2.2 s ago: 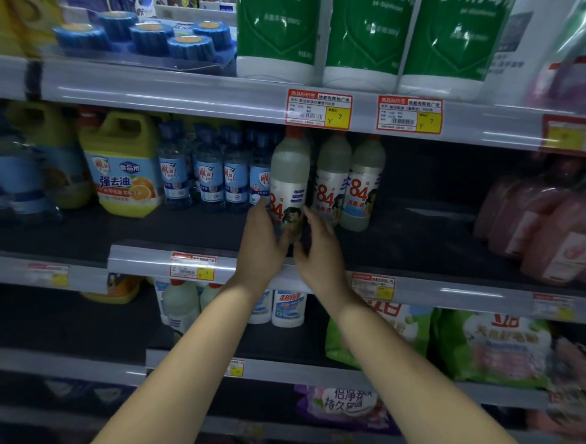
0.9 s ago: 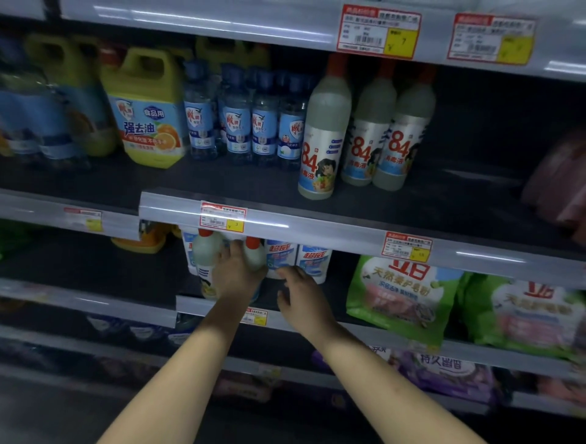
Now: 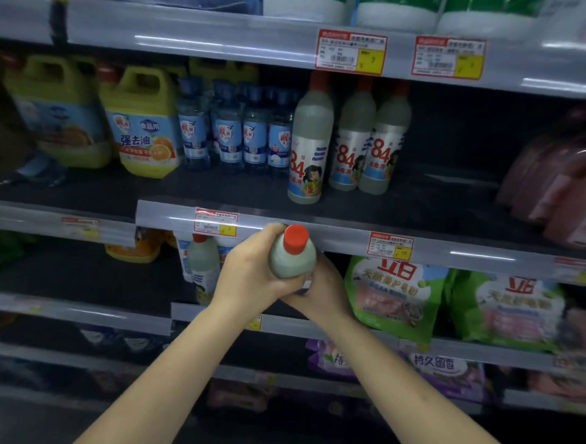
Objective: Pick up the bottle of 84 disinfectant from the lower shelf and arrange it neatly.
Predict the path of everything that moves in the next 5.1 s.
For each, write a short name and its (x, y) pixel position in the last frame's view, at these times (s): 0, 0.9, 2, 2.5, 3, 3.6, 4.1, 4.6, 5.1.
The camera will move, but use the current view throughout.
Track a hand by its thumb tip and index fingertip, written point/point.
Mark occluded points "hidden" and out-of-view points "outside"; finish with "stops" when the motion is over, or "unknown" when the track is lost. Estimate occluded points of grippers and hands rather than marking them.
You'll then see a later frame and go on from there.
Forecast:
small clear 84 disinfectant bottle with red cap: (293, 258) (389, 153) (366, 145) (361, 148) (360, 147) (356, 147) stops
small clear 84 disinfectant bottle with red cap: (204, 267) (204, 267) (204, 267) (204, 267) (204, 267) (204, 267) (204, 267) (205, 263) (230, 271)
left hand: (307, 277)/(294, 233) (388, 191)/(369, 145) (359, 187)/(355, 153) (359, 187)/(342, 165) (358, 192)/(338, 166) (354, 195)/(341, 173) (270, 261)/(271, 254) (225, 259)/(195, 248) (246, 283)/(228, 257)
right hand: (272, 286)/(285, 250) (359, 189)/(377, 168) (348, 190)/(359, 168) (347, 186)/(365, 170) (351, 186)/(357, 173) (346, 190)/(359, 168) (285, 261)/(282, 247) (243, 282)/(235, 258) (238, 294)/(247, 261)

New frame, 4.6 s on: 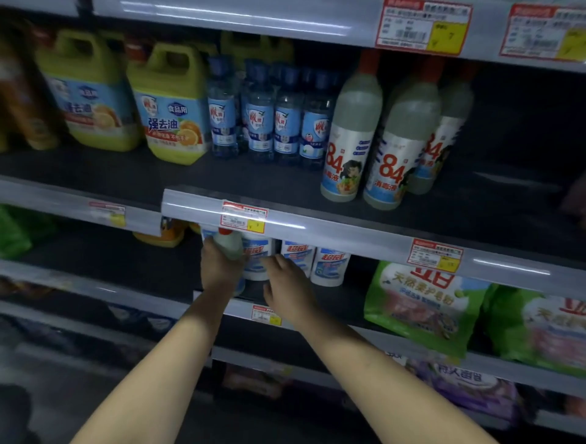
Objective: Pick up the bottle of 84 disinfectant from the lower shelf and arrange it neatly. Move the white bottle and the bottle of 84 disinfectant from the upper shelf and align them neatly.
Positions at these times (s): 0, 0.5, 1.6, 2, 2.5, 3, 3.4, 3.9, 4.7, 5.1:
small clear 84 disinfectant bottle with red cap: (229, 255) (256, 268) (502, 170) (488, 158) (470, 149) (459, 146) (453, 147) (448, 149) (445, 150) (455, 132)
left hand: (249, 253)/(219, 238) (272, 282)/(254, 254) (514, 209)/(507, 132) (513, 174)/(488, 122) (482, 176)/(456, 125) (468, 198)/(442, 154) (464, 210)/(443, 164) (457, 216)/(442, 169) (445, 216)/(442, 166) (498, 203)/(527, 145)
right hand: (268, 280)/(261, 254) (263, 292)/(273, 258) (453, 206)/(481, 170) (458, 196)/(481, 171) (451, 192)/(458, 170) (440, 190)/(451, 173) (443, 192)/(448, 178) (435, 193)/(437, 177) (433, 195)/(443, 175) (480, 184)/(487, 158)

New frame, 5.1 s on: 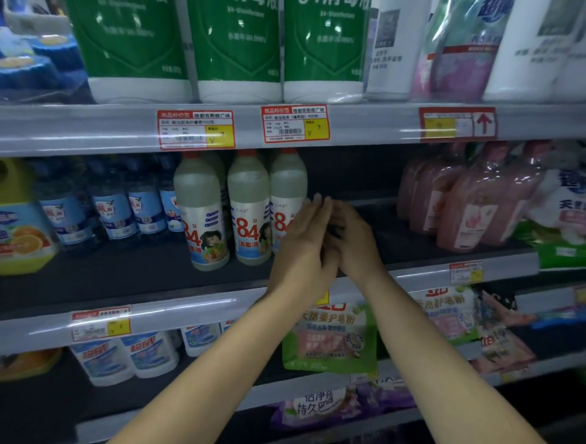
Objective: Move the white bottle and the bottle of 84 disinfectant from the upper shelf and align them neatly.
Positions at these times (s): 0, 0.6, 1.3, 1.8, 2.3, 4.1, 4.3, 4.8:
white toilet cleaner bottle: (534, 48) (534, 48) outside outside outside hidden outside outside
left hand: (326, 241)/(328, 193) (505, 85)/(518, 12) (530, 41)/outside (560, 58)/(518, 52) (500, 55)/(456, 40) unknown
right hand: (315, 227)/(315, 204) (530, 65)/(526, 53) outside (544, 25)/outside (481, 28)/outside unknown

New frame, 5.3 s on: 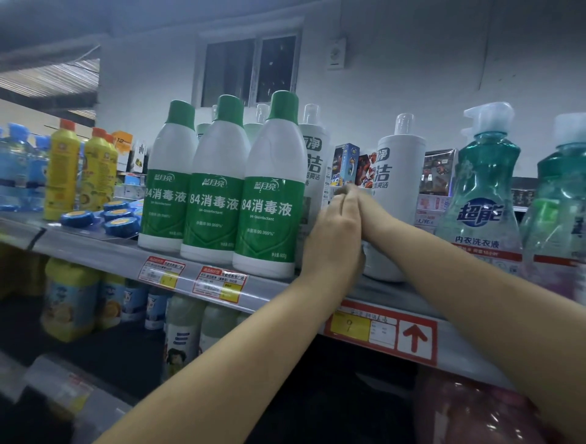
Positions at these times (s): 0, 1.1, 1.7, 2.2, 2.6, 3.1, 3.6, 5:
large green-and-white 84 disinfectant bottle: (272, 190) (296, 191) (419, 202) (468, 208) stops
large green-and-white 84 disinfectant bottle: (218, 185) (218, 185) (218, 185) (218, 185) (218, 185) (219, 181) (248, 184) (379, 192)
left hand: (343, 226)/(346, 196) (289, 194)/(264, 173) (430, 210)/(392, 214) (480, 221)/(428, 220) (365, 205)/(352, 174) (226, 202)/(195, 166) (264, 207)/(227, 188) (257, 194)/(233, 146)
right hand: (336, 200)/(330, 196) (300, 196)/(295, 208) (430, 196)/(427, 198) (480, 196)/(520, 152) (359, 168)/(369, 128) (213, 186)/(246, 170) (246, 190)/(271, 181) (252, 170)/(265, 125)

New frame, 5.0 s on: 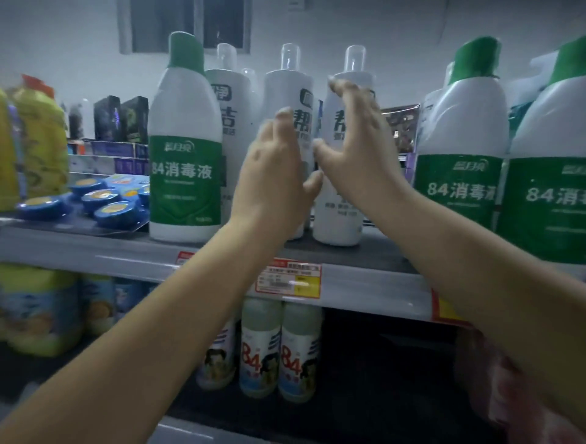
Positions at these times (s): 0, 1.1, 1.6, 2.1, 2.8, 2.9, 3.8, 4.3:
large green-and-white 84 disinfectant bottle: (185, 146) (307, 152) (392, 158) (389, 162) (379, 168) stops
white toilet cleaner bottle: (430, 114) (430, 114) hidden hidden hidden hidden hidden (494, 13)
left hand: (321, 164)/(287, 100) (327, 176)/(281, 170) (431, 185)/(367, 178) (444, 168)/(375, 157) (500, 22)/(484, 28) (491, 29)/(471, 43) (505, 57)/(465, 73) (507, 7)/(449, 19)
right hand: (315, 134)/(331, 72) (330, 186)/(340, 108) (441, 165)/(437, 93) (556, 3)/outside (466, 53)/(450, 52) (461, 58)/(448, 61) (467, 56)/(467, 59) outside

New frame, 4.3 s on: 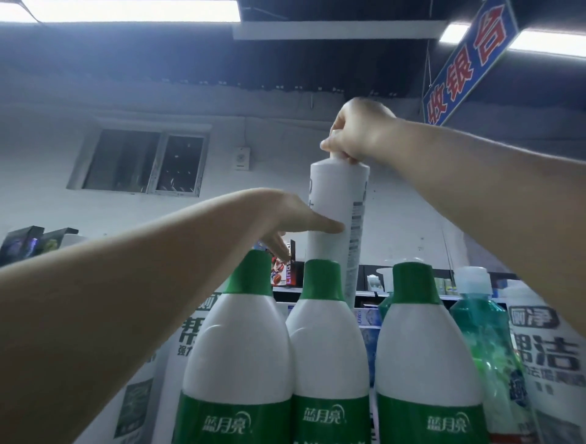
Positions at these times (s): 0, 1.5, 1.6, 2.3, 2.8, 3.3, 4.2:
white toilet cleaner bottle: (336, 229) hidden hidden outside (44, 437) (85, 435) (121, 420)

